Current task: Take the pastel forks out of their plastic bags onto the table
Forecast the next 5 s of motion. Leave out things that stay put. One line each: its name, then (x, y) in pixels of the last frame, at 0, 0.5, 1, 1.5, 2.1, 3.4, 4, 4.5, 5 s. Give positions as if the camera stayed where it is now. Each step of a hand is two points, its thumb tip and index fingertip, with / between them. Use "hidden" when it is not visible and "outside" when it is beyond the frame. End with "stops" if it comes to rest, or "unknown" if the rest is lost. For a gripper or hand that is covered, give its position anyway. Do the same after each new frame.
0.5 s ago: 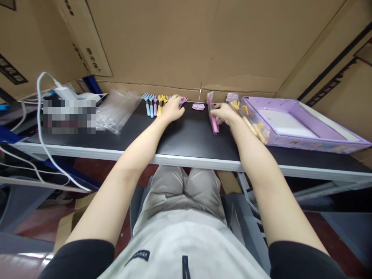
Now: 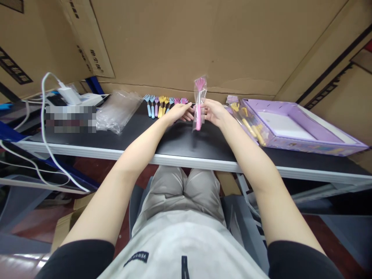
pink fork: (199, 105) (203, 106) (207, 110) (208, 115) (207, 114) (206, 112) (165, 100) (167, 110) (173, 105)
clear plastic bag: (199, 103) (204, 104) (210, 111) (216, 112) (219, 110) (229, 108) (246, 100) (227, 107) (206, 124)
pink label card: hidden hidden (223, 87) (240, 87) (245, 90) (263, 96) (288, 100) (262, 92) (219, 94)
left hand: (193, 104)/(194, 113) (196, 116)/(197, 118) (198, 128)/(196, 126) (196, 131)/(194, 130) (194, 123)/(196, 125) (195, 116)/(193, 120) (168, 103)/(165, 109) (169, 107)/(165, 108) (175, 110)/(171, 109)
right hand: (199, 107)/(201, 102) (202, 110)/(203, 104) (212, 100)/(212, 98) (228, 90)/(231, 90) (238, 93)/(234, 91) (253, 97)/(254, 93) (279, 102)/(281, 100) (253, 93)/(252, 90) (218, 92)/(214, 93)

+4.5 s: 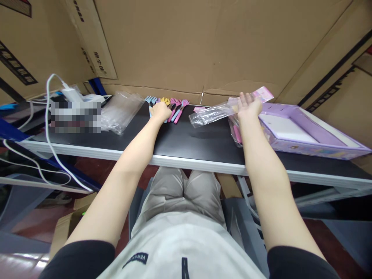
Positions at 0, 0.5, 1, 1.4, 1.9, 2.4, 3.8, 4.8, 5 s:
pink fork: (168, 111) (174, 107) hidden hidden hidden hidden hidden (172, 114) (172, 114)
clear plastic bag: (228, 109) (207, 126) (193, 138) (190, 141) (178, 138) (175, 147) (176, 129) (186, 130) (178, 114)
pink label card: (263, 95) (221, 96) (202, 103) (197, 106) (196, 111) (200, 117) (202, 106) (201, 109) (201, 110)
left hand: (170, 109)/(167, 109) (177, 111)/(172, 110) (192, 105)/(191, 113) (193, 106)/(192, 105) (192, 109)/(194, 103) (197, 115)/(200, 110) (176, 101)/(179, 104) (205, 125)/(203, 102) (191, 111)/(194, 93)
right hand: (254, 96)/(253, 92) (219, 94)/(215, 95) (198, 111)/(196, 107) (195, 112)/(193, 110) (204, 108)/(200, 104) (200, 115)/(205, 116) (205, 105)/(205, 104) (209, 98)/(210, 99) (214, 90)/(214, 94)

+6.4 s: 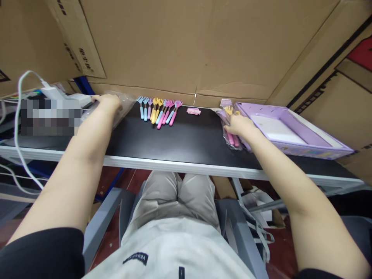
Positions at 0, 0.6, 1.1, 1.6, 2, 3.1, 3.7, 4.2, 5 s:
purple fork: (240, 137) (235, 119) (217, 94) (202, 101) (199, 106) (199, 116) (192, 119) (155, 107) (161, 110)
clear plastic bag: (237, 132) (233, 114) (220, 88) (209, 100) (206, 104) (217, 105) (239, 102) (243, 101) (205, 109)
purple label card: hidden (228, 88) (222, 55) (229, 85) (224, 89) (237, 84) (265, 92) (273, 92) (215, 81)
left hand: (121, 111)/(114, 100) (133, 96)/(121, 86) (177, 95)/(178, 90) (189, 116)/(189, 116) (191, 115)/(187, 119) (186, 130)/(187, 131) (181, 128)/(180, 128) (157, 112)/(155, 113) (164, 115)/(161, 119)
right hand: (225, 126)/(230, 123) (233, 108)/(234, 112) (221, 88)/(221, 91) (209, 97)/(208, 97) (209, 102)/(207, 101) (227, 95)/(221, 96) (250, 101)/(246, 93) (258, 100)/(255, 95) (214, 96)/(208, 96)

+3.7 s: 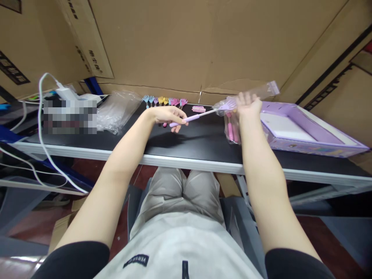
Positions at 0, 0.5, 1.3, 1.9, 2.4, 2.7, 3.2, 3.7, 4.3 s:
purple fork: (201, 115) (163, 105) (168, 109) hidden hidden hidden hidden hidden hidden
clear plastic bag: (245, 99) (250, 98) (211, 107) (193, 129) (178, 134) (169, 140) (156, 139) (154, 137) (160, 121)
purple label card: (273, 88) (282, 88) (221, 78) (183, 101) (184, 102) (188, 108) (192, 116) (194, 116) (212, 102)
left hand: (187, 126)/(186, 126) (163, 110)/(161, 111) (170, 114)/(167, 117) (179, 99)/(180, 106) (182, 109)/(180, 96) (187, 113)/(187, 99) (187, 120)/(194, 107) (189, 118)/(193, 107) (169, 96)/(162, 89)
right hand: (257, 98)/(253, 90) (265, 97)/(262, 92) (220, 94)/(214, 94) (190, 113)/(187, 111) (189, 109)/(188, 111) (199, 105)/(196, 101) (193, 112)/(194, 113) (195, 115)/(197, 115) (216, 104)/(215, 102)

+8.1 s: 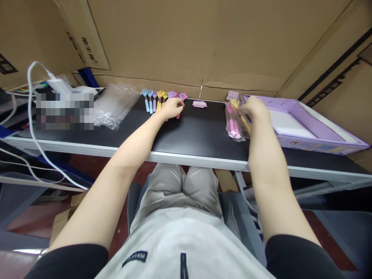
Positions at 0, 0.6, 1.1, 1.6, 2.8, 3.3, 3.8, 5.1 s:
yellow fork: (242, 116) (243, 114) (239, 88) (213, 99) (212, 108) (206, 108) (204, 105) (130, 97)
clear bag with purple label: (240, 113) (240, 110) (236, 82) (214, 91) (233, 90) (224, 97) hidden (225, 96)
right hand: (239, 112)/(242, 108) (233, 113)/(240, 109) (235, 92)/(237, 82) (208, 91)/(214, 85) (233, 87)/(233, 86) (232, 90)/(229, 88) unknown

